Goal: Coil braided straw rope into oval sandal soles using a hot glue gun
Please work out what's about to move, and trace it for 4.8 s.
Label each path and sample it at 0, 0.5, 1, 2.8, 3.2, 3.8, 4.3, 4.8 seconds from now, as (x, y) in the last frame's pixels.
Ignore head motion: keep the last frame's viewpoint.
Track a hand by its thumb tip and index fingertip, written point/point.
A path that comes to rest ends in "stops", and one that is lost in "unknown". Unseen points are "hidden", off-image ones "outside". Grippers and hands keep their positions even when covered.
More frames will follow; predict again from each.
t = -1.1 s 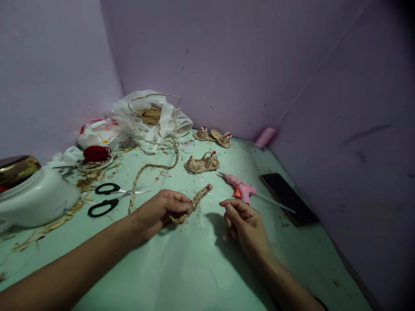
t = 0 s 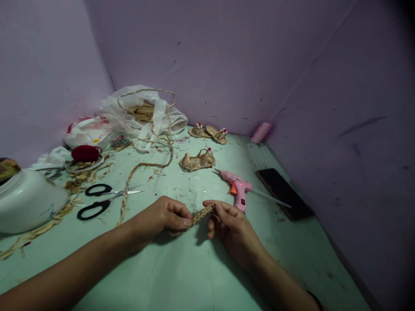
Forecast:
braided straw rope: (200, 214) (201, 215) (190, 218) (151, 225) (207, 169) (188, 199) (189, 210) (193, 203)
left hand: (194, 225)/(192, 228) (192, 228)/(191, 230) (183, 199)/(182, 201) unknown
right hand: (215, 204)/(204, 205) (219, 203)/(206, 206) (203, 223)/(206, 218) (135, 217)/(146, 213) unknown

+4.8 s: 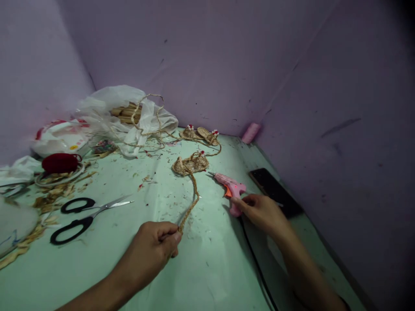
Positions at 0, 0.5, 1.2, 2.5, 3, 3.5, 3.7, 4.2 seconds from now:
pink hot glue gun: (233, 187) (246, 175) (235, 218) stops
right hand: (234, 198)/(243, 211) (237, 199)/(236, 195) (246, 238)/(232, 240) (243, 240)/(228, 240) stops

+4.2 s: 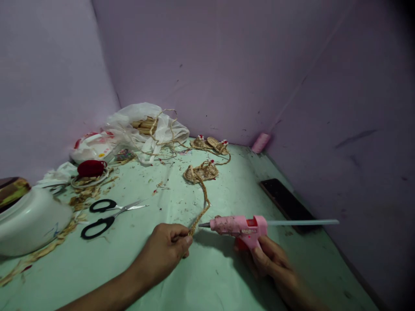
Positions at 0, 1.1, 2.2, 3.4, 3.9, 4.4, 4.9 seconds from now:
left hand: (195, 238)/(189, 253) (194, 237)/(190, 251) (195, 238)/(192, 250) (197, 241)/(193, 243) (197, 244)/(191, 236) (196, 233)/(191, 233) (195, 231)/(189, 237)
right hand: (252, 246)/(240, 251) (252, 246)/(238, 247) (249, 254)/(237, 255) (250, 250)/(240, 255) (248, 253)/(237, 253) (248, 251)/(240, 258) (249, 253)/(241, 260)

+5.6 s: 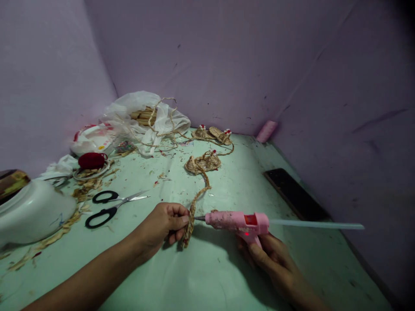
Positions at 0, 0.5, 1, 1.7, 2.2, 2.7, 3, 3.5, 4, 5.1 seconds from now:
braided straw rope: (192, 210) (190, 209) (189, 207) (189, 207) (191, 209) (190, 208) (189, 206) (187, 204) (186, 203) (185, 219)
pink hot glue gun: (243, 223) (241, 226) (240, 227) (244, 224) (242, 221) (242, 221) (240, 224) (238, 228) (237, 231) hidden
left hand: (195, 220)/(189, 224) (193, 215)/(187, 219) (192, 213)/(187, 218) (192, 212)/(186, 217) (194, 215)/(189, 221) (194, 214)/(188, 219) (191, 212)/(186, 217) (190, 209)/(183, 214) (189, 209)/(183, 213) (185, 229)/(178, 233)
right hand: (248, 243)/(242, 251) (247, 245)/(247, 258) (248, 249)/(245, 259) (249, 245)/(236, 244) (247, 241)/(242, 250) (247, 240)/(245, 253) (246, 243)/(242, 255) (244, 248)/(238, 254) (244, 250)/(240, 258) unknown

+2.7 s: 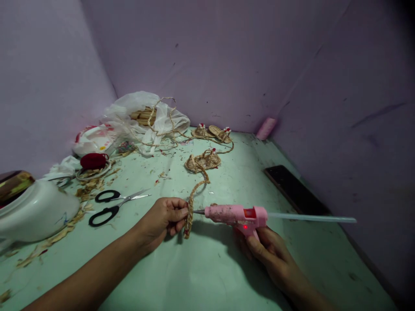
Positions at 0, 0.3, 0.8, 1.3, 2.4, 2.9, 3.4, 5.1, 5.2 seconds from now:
braided straw rope: (191, 206) (189, 203) (187, 201) (187, 200) (185, 216) (180, 220) (172, 222) (164, 197) (165, 197)
pink hot glue gun: (241, 217) (240, 220) (238, 224) (237, 227) hidden (233, 172) stops
left hand: (194, 211)/(189, 216) (192, 209)/(186, 215) (190, 206)/(183, 212) (189, 206)/(184, 210) (185, 225)/(179, 229) (175, 231)/(172, 235) (159, 234)/(159, 236) unknown
right hand: (247, 236)/(245, 249) (245, 239)/(242, 250) (244, 243)/(238, 249) (244, 245)/(240, 253) unknown

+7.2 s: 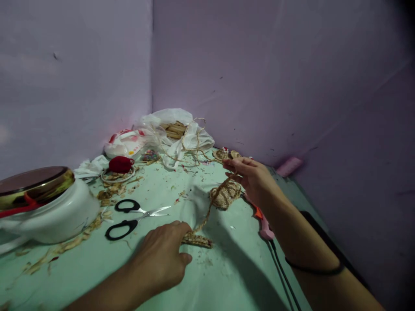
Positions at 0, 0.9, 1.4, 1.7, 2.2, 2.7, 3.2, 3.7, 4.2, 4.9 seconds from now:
braided straw rope: (201, 227) (193, 244) (217, 264) (220, 262) (220, 257) (220, 255) (218, 257) (219, 264) stops
left hand: (186, 255)/(191, 244) (182, 257)/(183, 244) (192, 275)/(195, 248) (198, 271)/(206, 267) (201, 261)/(212, 255) (204, 260)/(213, 261) (200, 261)/(209, 254) (201, 259)/(209, 257) (200, 259)/(211, 251) (202, 258)/(209, 261)
right hand: (231, 162)/(230, 165) (206, 256)/(204, 248) (238, 272)/(231, 267) (240, 275)/(238, 270) (243, 275)/(244, 242) (229, 240)/(218, 235) (243, 254)/(228, 254) (242, 264)/(231, 266) (245, 270)/(235, 254) (248, 279)/(232, 268)

